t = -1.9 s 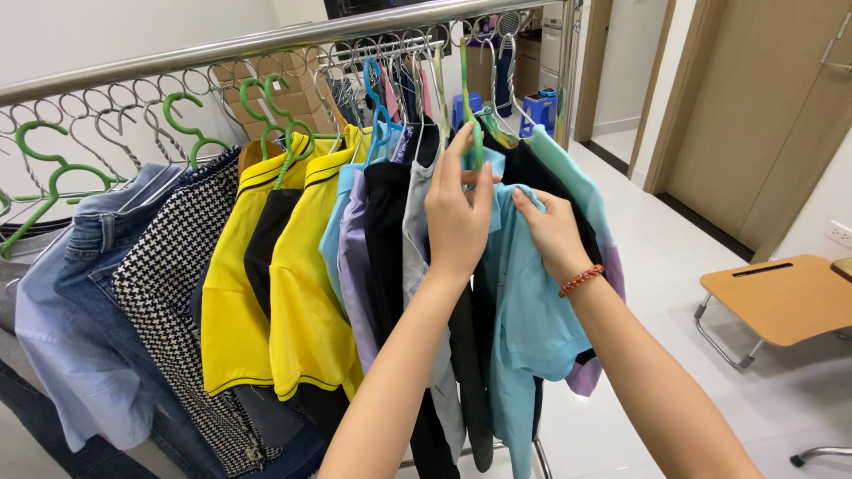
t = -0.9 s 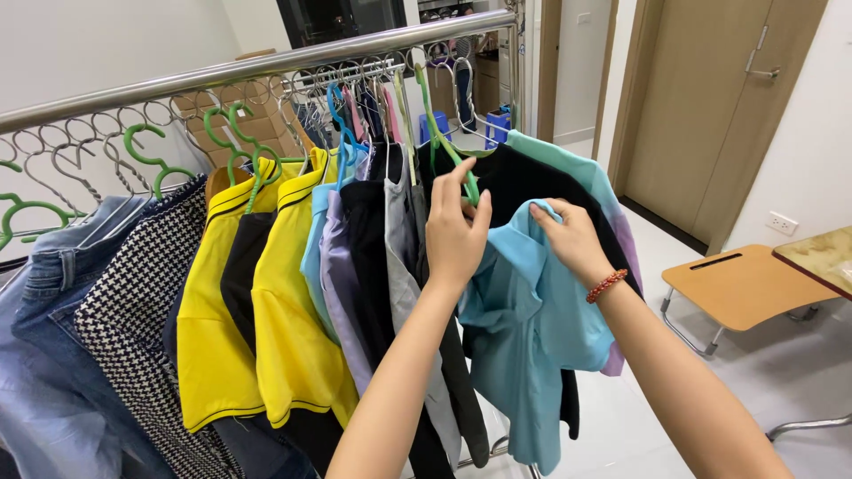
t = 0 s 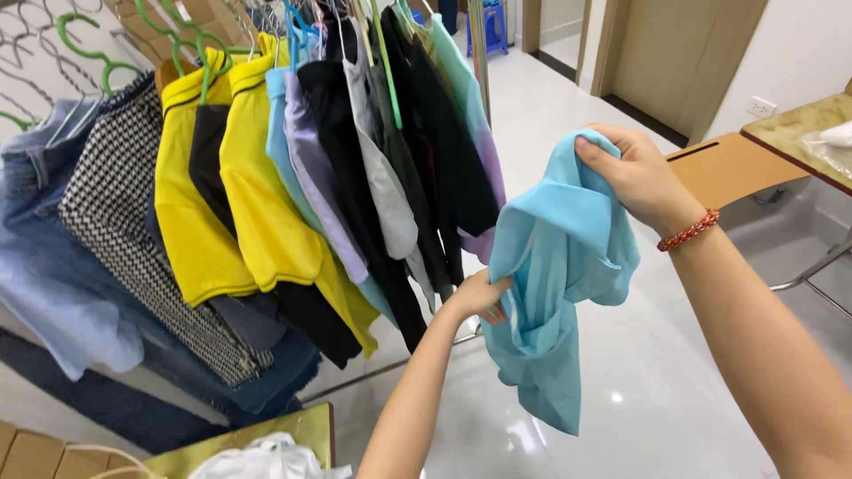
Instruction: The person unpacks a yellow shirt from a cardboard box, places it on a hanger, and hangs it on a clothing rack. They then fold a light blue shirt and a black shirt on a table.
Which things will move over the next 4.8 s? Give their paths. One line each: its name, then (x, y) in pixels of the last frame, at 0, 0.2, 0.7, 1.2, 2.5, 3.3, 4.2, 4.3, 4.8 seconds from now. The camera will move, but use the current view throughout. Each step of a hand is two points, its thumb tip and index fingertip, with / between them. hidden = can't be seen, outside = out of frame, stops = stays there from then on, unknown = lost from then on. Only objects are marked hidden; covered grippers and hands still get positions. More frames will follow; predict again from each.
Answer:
light blue polo shirt: (556, 273) (577, 293) (609, 384) outside outside outside outside outside (601, 465)
left hand: (512, 283)/(508, 273) (483, 289)/(495, 279) (459, 419)/(476, 402) outside (539, 465)/(514, 454) (555, 461)/(539, 437) (586, 474)/(535, 461) (567, 477)/(531, 458) outside
right hand: (569, 139)/(570, 159) (621, 163)/(633, 187) (627, 276)/(610, 283) (610, 372)/(615, 395) outside outside/(586, 451) (569, 431)/(580, 410) (579, 434)/(590, 416) (626, 401)/(639, 395)

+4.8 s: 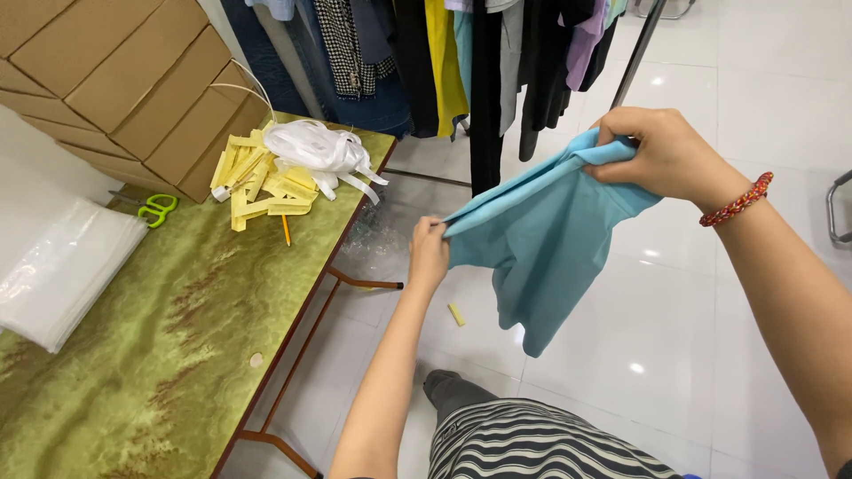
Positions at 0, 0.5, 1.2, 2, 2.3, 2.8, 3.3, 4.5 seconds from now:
light blue polo shirt: (549, 239) (477, 250) (350, 342) outside outside (40, 445) (120, 420) (96, 436)
left hand: (443, 236)/(447, 236) (378, 260)/(379, 255) (229, 424)/(235, 408) outside outside outside outside outside
right hand: (597, 172)/(610, 165) (544, 185)/(557, 178) (336, 290)/(338, 270) (104, 470)/(92, 453) outside outside (48, 356)/(46, 350) (58, 408)/(21, 397)

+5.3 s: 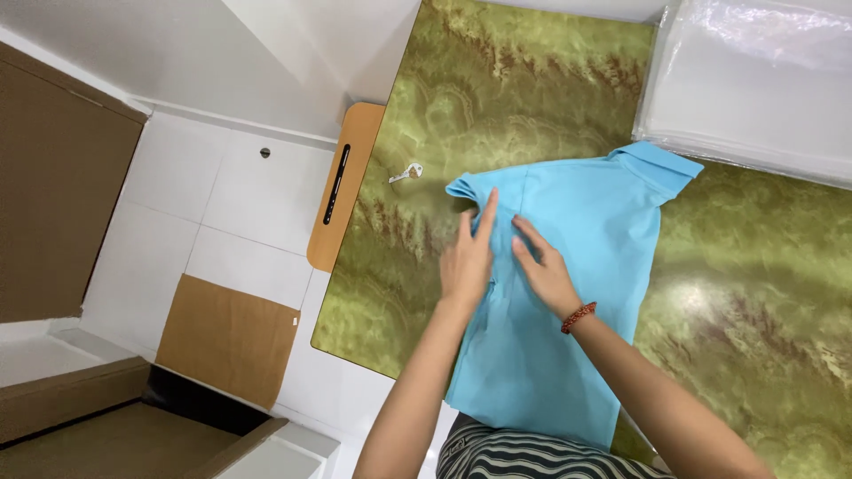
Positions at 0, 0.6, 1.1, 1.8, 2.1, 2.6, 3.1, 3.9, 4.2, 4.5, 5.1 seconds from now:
light blue polo shirt: (552, 299) (561, 304) (568, 304) (570, 302) (565, 308) (559, 322) (559, 332) (553, 344) (553, 348) stops
left hand: (481, 250)/(496, 194) (493, 292)/(489, 269) (522, 214)/(515, 203) (532, 199)/(544, 197) (552, 214)/(536, 208) (569, 227)/(579, 220) (554, 267)/(552, 255) (524, 270)/(528, 269) (507, 287)/(510, 283) (510, 281)/(513, 263) (504, 283)/(522, 273)
right hand: (513, 239)/(511, 220) (546, 273)/(563, 253) (709, 202)/(704, 213) (660, 208)/(657, 220) (628, 249)/(649, 202) (634, 258)/(640, 234) (640, 295)/(646, 288) (629, 295)/(610, 265) (627, 324)/(611, 291) (597, 313)/(604, 266) (603, 308)/(606, 290)

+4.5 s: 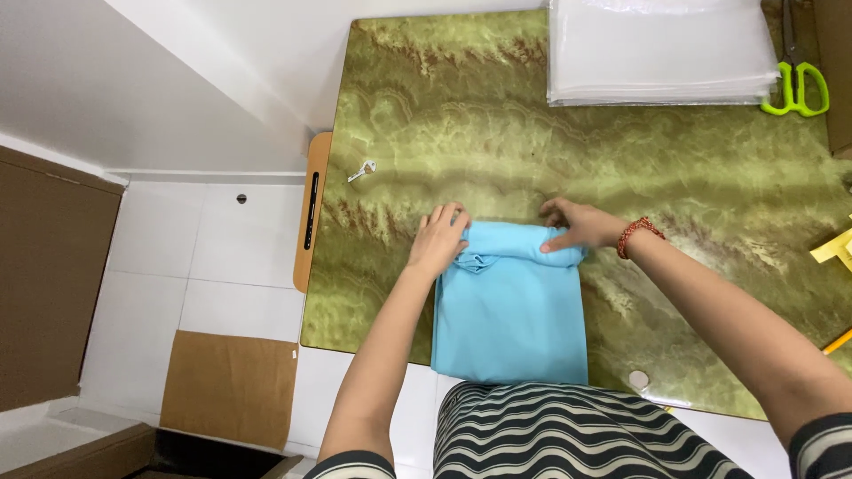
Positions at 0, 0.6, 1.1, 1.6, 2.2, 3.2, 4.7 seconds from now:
left hand: (465, 245)/(464, 227) (459, 246)/(471, 233) (466, 277)/(466, 249) (463, 266)/(466, 227) (464, 274)/(467, 244) (467, 229)/(470, 213) (478, 273)/(470, 242)
right hand: (541, 251)/(543, 213) (550, 250)/(549, 233) (551, 289)/(557, 249) (549, 268)/(555, 233) (584, 269)/(548, 236) (563, 221)/(556, 210) (538, 261)/(551, 214)

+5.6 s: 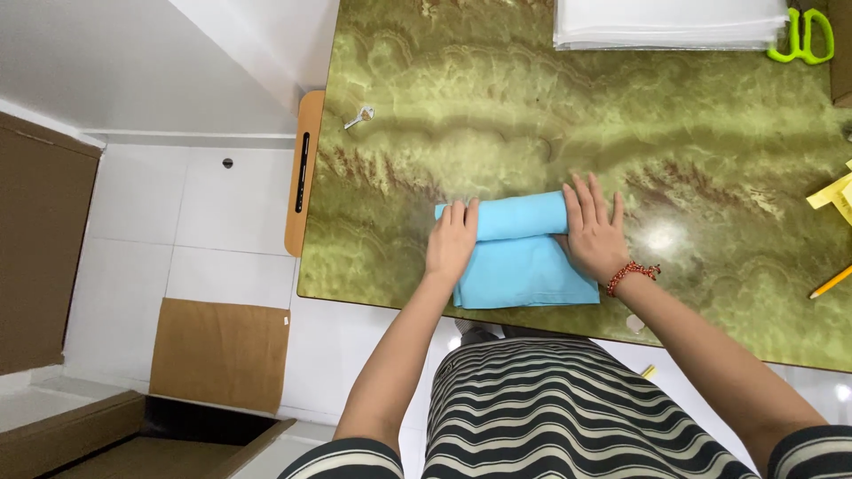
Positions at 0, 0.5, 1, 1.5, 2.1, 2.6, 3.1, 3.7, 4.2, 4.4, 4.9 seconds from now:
light blue polo shirt: (522, 246) (529, 250) (516, 225) (517, 235) (522, 239) (387, 204) (339, 201) (340, 201) (366, 219) (366, 219) hidden
left hand: (468, 218)/(473, 201) (482, 241)/(474, 209) (478, 213)/(484, 191) (502, 247)/(489, 211) (504, 269)/(480, 237) (392, 241)/(362, 223) (359, 238)/(321, 226) (368, 230)/(321, 201) (557, 207)/(543, 161) (728, 265)/(734, 215) outside
right hand: (555, 234)/(566, 185) (541, 244)/(540, 203) (539, 227)/(537, 182) (539, 246)/(537, 203) (553, 251)/(539, 215) (492, 241)/(492, 207) (492, 240)/(491, 207) (494, 242)/(498, 209) (621, 246)/(639, 223) (777, 327)/(812, 308) outside

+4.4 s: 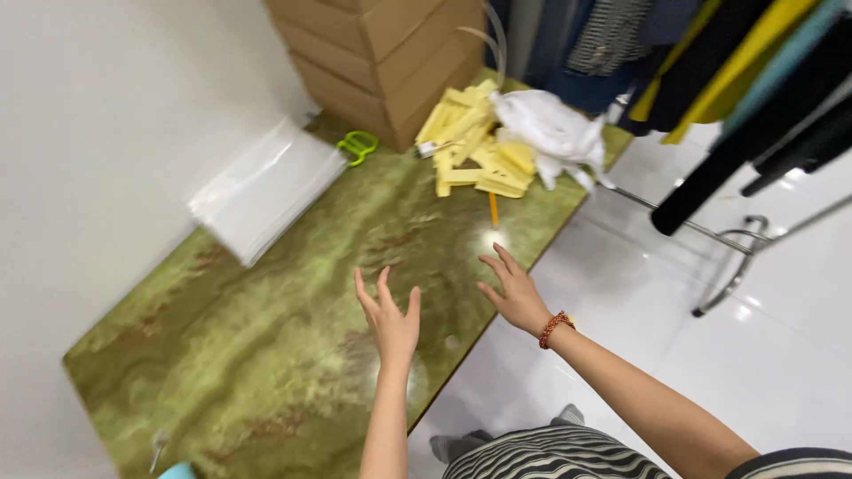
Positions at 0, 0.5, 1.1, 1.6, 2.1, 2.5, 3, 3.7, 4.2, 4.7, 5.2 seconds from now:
left hand: (418, 291)/(389, 269) (767, 191)/(745, 153) outside outside outside outside outside outside outside unknown
right hand: (479, 284)/(480, 258) (822, 211)/(842, 184) outside outside outside outside outside outside outside outside outside

